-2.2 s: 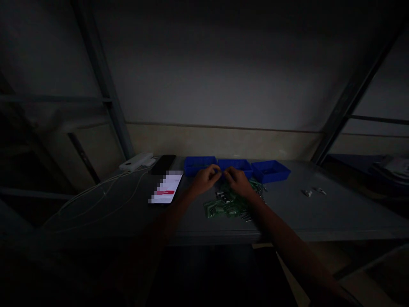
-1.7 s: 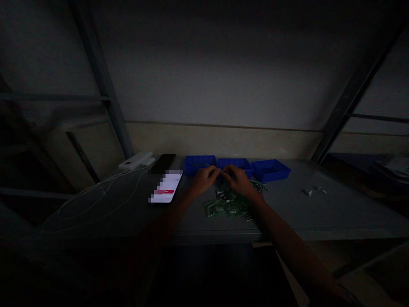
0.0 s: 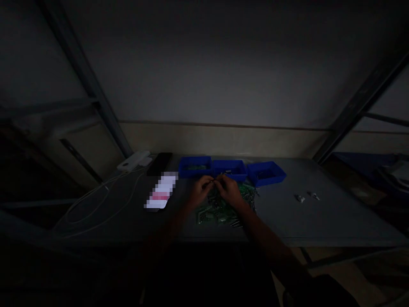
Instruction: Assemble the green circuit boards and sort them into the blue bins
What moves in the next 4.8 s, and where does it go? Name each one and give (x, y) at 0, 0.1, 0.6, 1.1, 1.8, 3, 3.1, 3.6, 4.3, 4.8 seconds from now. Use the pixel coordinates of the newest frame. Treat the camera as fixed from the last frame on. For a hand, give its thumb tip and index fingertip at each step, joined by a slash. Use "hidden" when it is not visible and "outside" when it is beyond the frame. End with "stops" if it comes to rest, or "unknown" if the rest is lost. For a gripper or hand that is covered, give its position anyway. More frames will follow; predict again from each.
left hand: (213, 183)/(213, 180) (212, 181)/(213, 181) (213, 183)/(213, 179) (211, 183)/(212, 178) (204, 179)/(204, 187) (210, 185)/(213, 183) (210, 185)/(212, 184) (207, 177)/(208, 180) (212, 178)/(215, 181) (210, 177)/(212, 180)
right hand: (215, 182)/(214, 181) (214, 185)/(213, 182) (216, 180)/(215, 184) (216, 180)/(215, 183) (208, 186)/(206, 185) (236, 171)/(238, 173) (236, 170)/(238, 173) (218, 180)/(218, 174) (216, 181)/(215, 180) (215, 182)/(214, 178)

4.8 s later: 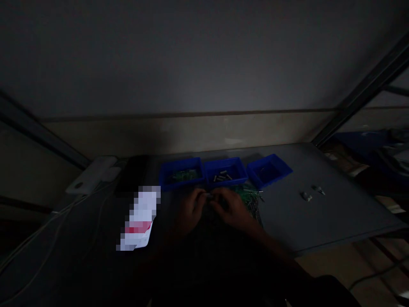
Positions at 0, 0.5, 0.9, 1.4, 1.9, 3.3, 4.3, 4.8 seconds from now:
right hand: (212, 204)/(210, 197) (217, 197)/(217, 200) (216, 204)/(213, 198) (217, 201)/(215, 200) (215, 203)/(213, 199) stops

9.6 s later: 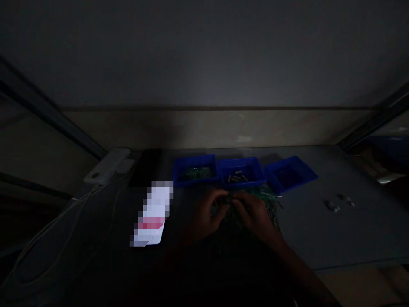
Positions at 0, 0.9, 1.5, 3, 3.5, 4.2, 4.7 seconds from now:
left hand: (227, 205)/(228, 196) (230, 210)/(229, 197) (221, 199)/(227, 198) (223, 200)/(226, 199) (224, 201)/(225, 198) (225, 205)/(229, 203) (223, 202)/(226, 199)
right hand: (234, 202)/(229, 200) (236, 199)/(233, 201) (231, 207)/(227, 196) (233, 203)/(229, 207) (231, 202)/(227, 200) (234, 200)/(241, 211) (233, 201)/(233, 210)

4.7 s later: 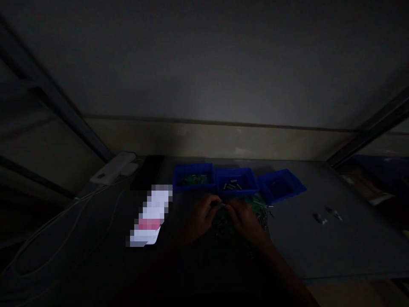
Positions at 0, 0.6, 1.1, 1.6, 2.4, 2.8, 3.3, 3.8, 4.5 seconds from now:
small green circuit board with silver cylindrical part: (223, 205) (221, 203) (223, 203) (219, 205) (220, 208) (222, 203) (222, 210) (222, 212) (222, 213)
left hand: (218, 206)/(221, 204) (219, 206)/(221, 205) (221, 208)/(223, 200) (217, 203)/(217, 209) (216, 202)/(216, 212) (218, 207)/(222, 201) (218, 206)/(222, 207) (219, 209)/(223, 210) (218, 210)/(222, 213)
right hand: (227, 206)/(226, 215) (224, 211)/(222, 205) (227, 204)/(228, 213) (221, 210)/(221, 209) (220, 214)/(221, 210) (225, 208)/(224, 214) (220, 217)/(228, 224) (220, 221)/(230, 228) (220, 219)/(229, 229)

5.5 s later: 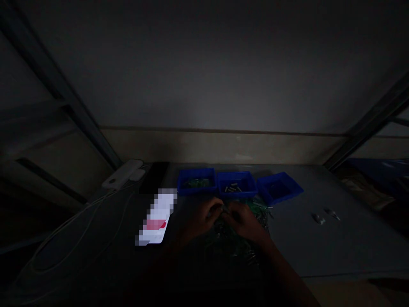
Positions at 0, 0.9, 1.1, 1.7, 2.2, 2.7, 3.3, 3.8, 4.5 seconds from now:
left hand: (221, 209)/(225, 209) (224, 213)/(226, 216) (222, 210)/(224, 213) (222, 210)/(226, 208) (219, 205)/(219, 211) (220, 205)/(221, 208) (217, 225)/(217, 222) (209, 213)/(213, 212) (218, 204)/(218, 214)
right hand: (223, 215)/(229, 220) (225, 221)/(236, 227) (226, 216)/(233, 223) (226, 210)/(224, 214) (224, 214)/(222, 213) (224, 212)/(223, 208) (252, 190)/(254, 189) (249, 192)/(247, 191) (225, 214)/(222, 208)

